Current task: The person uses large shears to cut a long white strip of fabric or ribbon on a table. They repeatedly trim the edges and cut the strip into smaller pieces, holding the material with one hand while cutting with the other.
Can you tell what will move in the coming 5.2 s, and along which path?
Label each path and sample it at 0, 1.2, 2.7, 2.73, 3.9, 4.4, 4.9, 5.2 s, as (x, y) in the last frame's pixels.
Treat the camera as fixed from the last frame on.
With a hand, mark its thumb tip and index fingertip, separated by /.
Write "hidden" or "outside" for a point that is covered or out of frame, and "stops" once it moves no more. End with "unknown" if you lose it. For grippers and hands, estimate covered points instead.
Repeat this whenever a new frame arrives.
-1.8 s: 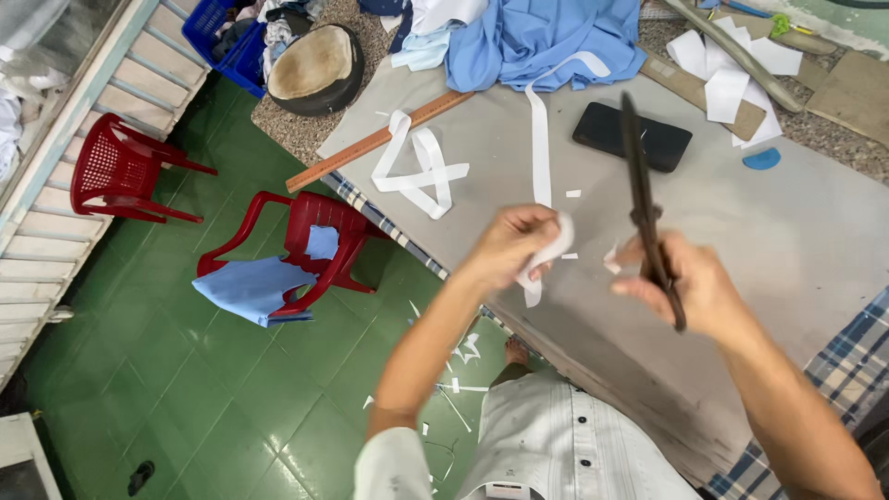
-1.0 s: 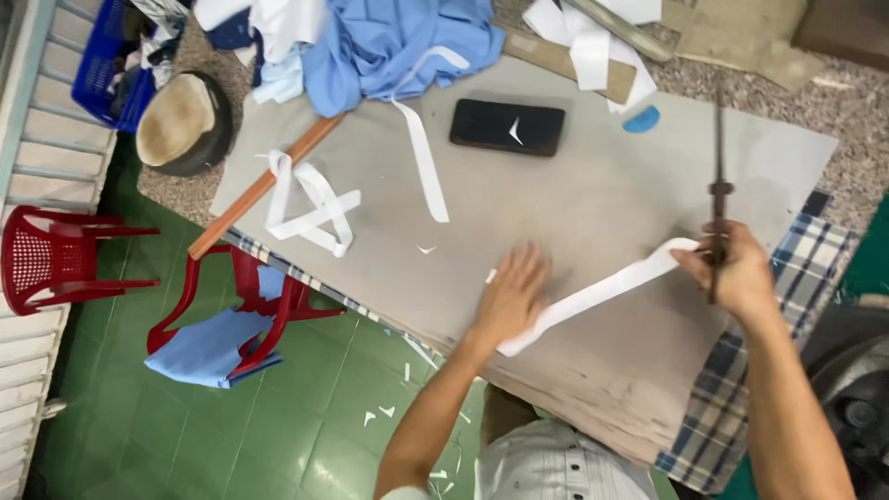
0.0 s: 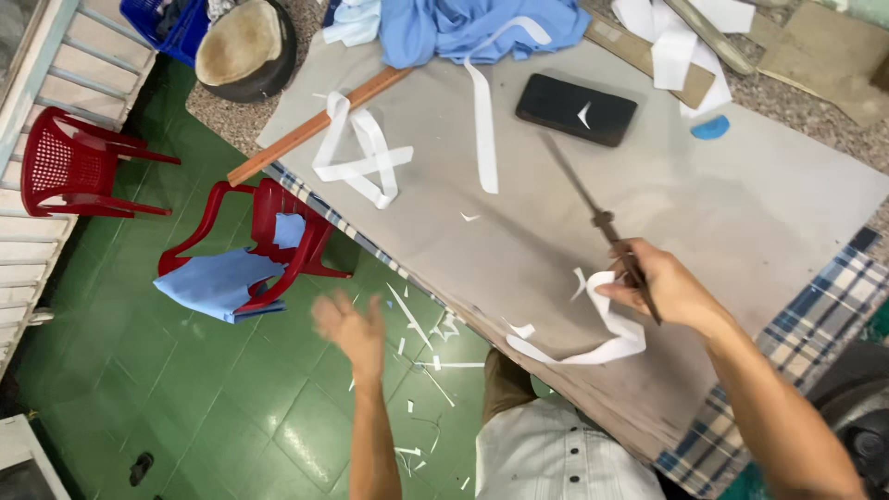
large dark shears: (604, 222) (558, 264) (578, 243) (578, 243) (573, 255) stops
white fabric strip: (618, 347) (505, 234) (510, 243) stops
left hand: (384, 295)/(346, 290) (379, 301)/(384, 299) (530, 331)/(536, 284) (531, 331)/(537, 284) (532, 332)/(538, 288) (527, 325)/(531, 282) (520, 313)/(520, 269) (532, 338)/(535, 292)
right hand: (604, 291)/(612, 256) (568, 297)/(577, 261) (558, 287)/(579, 282) (558, 288)/(579, 283) (547, 296)/(581, 288) stops

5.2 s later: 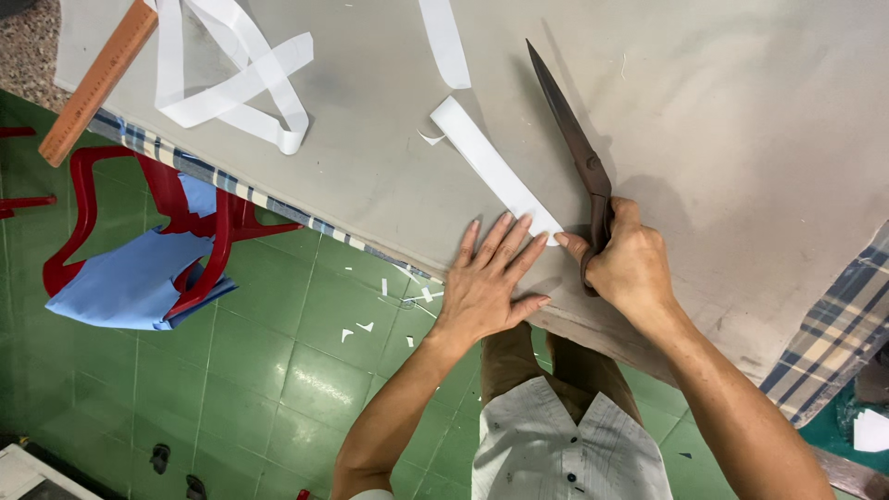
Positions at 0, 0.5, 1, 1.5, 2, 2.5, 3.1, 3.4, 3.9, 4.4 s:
large dark shears: (590, 167) (645, 351) (623, 338) (623, 337) (627, 339) (630, 333) (634, 333) (636, 333) (634, 328) (623, 346)
right hand: (563, 239)/(609, 211) (652, 421)/(652, 391) (629, 399)/(621, 385) (628, 395)/(624, 382) (632, 399)/(633, 385) (637, 393)/(635, 378) (640, 392)/(644, 380) (645, 392)/(639, 376) (642, 386)/(646, 380) (630, 403)/(620, 392)

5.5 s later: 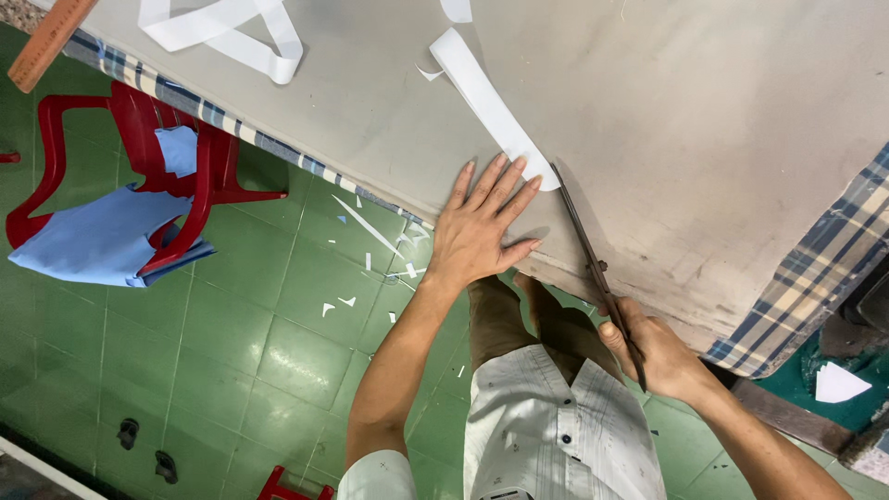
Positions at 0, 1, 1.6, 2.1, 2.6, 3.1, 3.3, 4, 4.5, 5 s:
large dark shears: (599, 274) (601, 274) (601, 275) (628, 107) (638, 98) (641, 100) (642, 97) (642, 97) (709, 82) outside
white fabric strip: (492, 111) (491, 107) (490, 108) (492, 108) (468, 109) (478, 120) (501, 135) (494, 133) (544, 160) (533, 132)
left hand: (543, 240)/(543, 180) (542, 236)/(541, 176) (542, 236)/(540, 176) (542, 238)/(540, 176) (515, 173)/(539, 133) (521, 158)/(521, 152) (579, 236)/(545, 158) (545, 206)/(555, 155) (544, 188)/(552, 143) (545, 248)/(647, 179)
right hand: (602, 318)/(603, 320) (604, 328)/(603, 321) (605, 327)/(603, 326) (605, 178)/(644, 164) (599, 168)/(643, 154) (603, 167)/(642, 154) (607, 165)/(643, 153) (609, 165)/(639, 156) (618, 192)/(663, 151) (562, 167)/(622, 65)

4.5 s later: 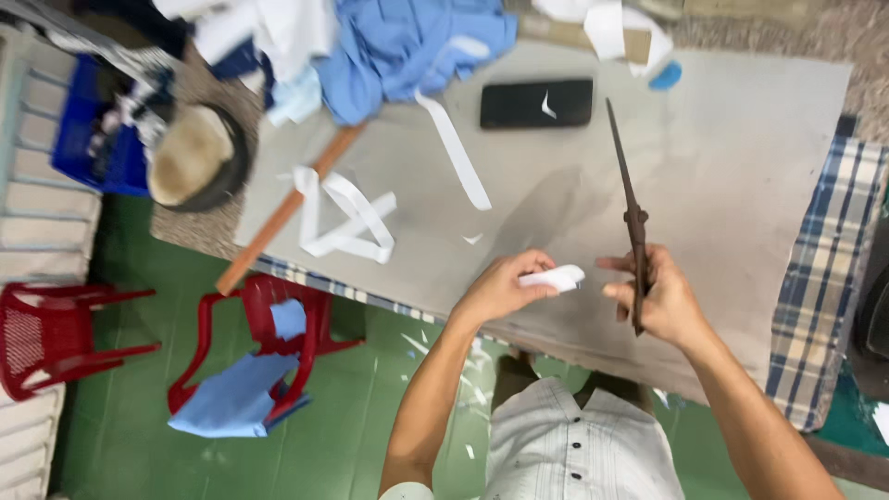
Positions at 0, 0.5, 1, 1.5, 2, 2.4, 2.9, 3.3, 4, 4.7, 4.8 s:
large dark shears: (635, 219) (560, 179) (656, 188) (586, 294) (582, 287) (589, 285) (589, 285) (589, 281) (584, 274) (604, 195) (580, 188)
white fabric strip: (551, 279) (530, 265) (516, 301) (464, 242) (462, 248) (473, 242) (473, 242) (472, 240) (470, 237) (417, 87) (417, 87)
left hand: (556, 296)/(554, 269) (556, 328)/(610, 280) (581, 294)/(578, 290) (502, 239)/(493, 249) (509, 240)/(500, 244) (516, 237)/(507, 240) (518, 235)/(509, 236) (517, 233)/(507, 232) (515, 226)/(507, 232) (392, 216)/(368, 197) (399, 220)/(379, 210)
right hand: (605, 290)/(627, 260) (548, 284)/(564, 235) (613, 303)/(630, 249) (616, 387)/(571, 330) (593, 374)/(578, 325) (596, 373)/(585, 325) (596, 367)/(588, 323) (598, 366)/(589, 321) (599, 358)/(584, 312) (604, 245)/(616, 225) (581, 240)/(593, 220)

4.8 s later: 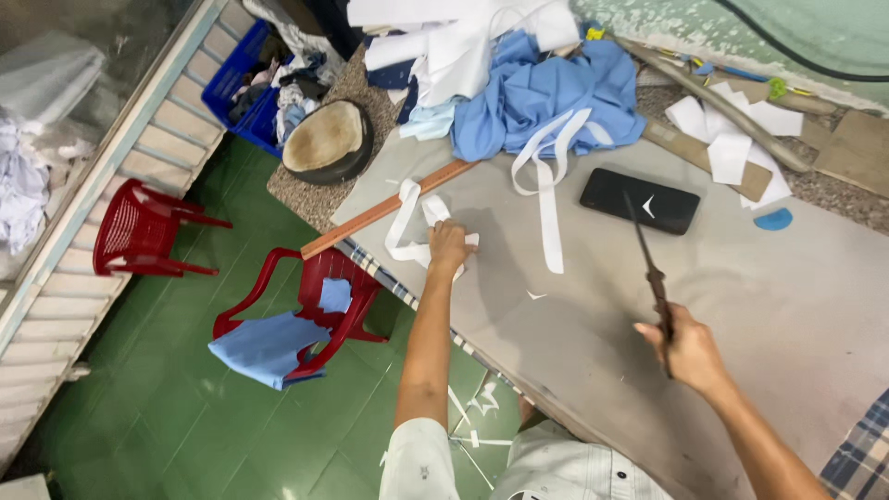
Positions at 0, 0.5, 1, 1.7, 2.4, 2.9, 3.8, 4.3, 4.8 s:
large dark shears: (656, 281) (789, 235) (794, 263) (746, 326) (643, 371) (643, 375) (654, 367) stops
white fabric strip: (394, 250) (651, 317) (637, 332) (566, 287) (562, 280) (568, 287) (576, 300) stops
left hand: (477, 247)/(463, 232) (669, 351)/(659, 353) (612, 305)/(635, 282) (603, 316)/(600, 304) (596, 299)/(592, 294) (596, 303)/(590, 306) (614, 311)/(607, 312) stops
right hand: (640, 327)/(658, 314) (685, 303)/(737, 275) (783, 321)/(756, 314) (695, 388)/(705, 354) (643, 448)/(627, 404) (634, 444)/(628, 410) (628, 438)/(635, 400) stops

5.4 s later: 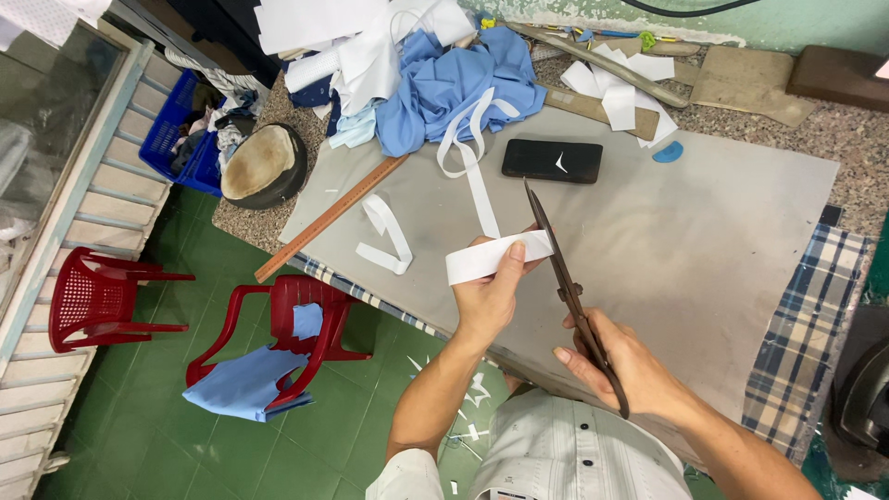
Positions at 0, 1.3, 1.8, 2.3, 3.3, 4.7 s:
large dark shears: (571, 294) (570, 292) (571, 292) (575, 294) (583, 299) (590, 304)
right hand: (561, 353)/(567, 332) (566, 349)/(570, 330) (570, 347)/(574, 330) (578, 346)/(583, 332) (591, 349)/(596, 338) (605, 350)/(617, 346)

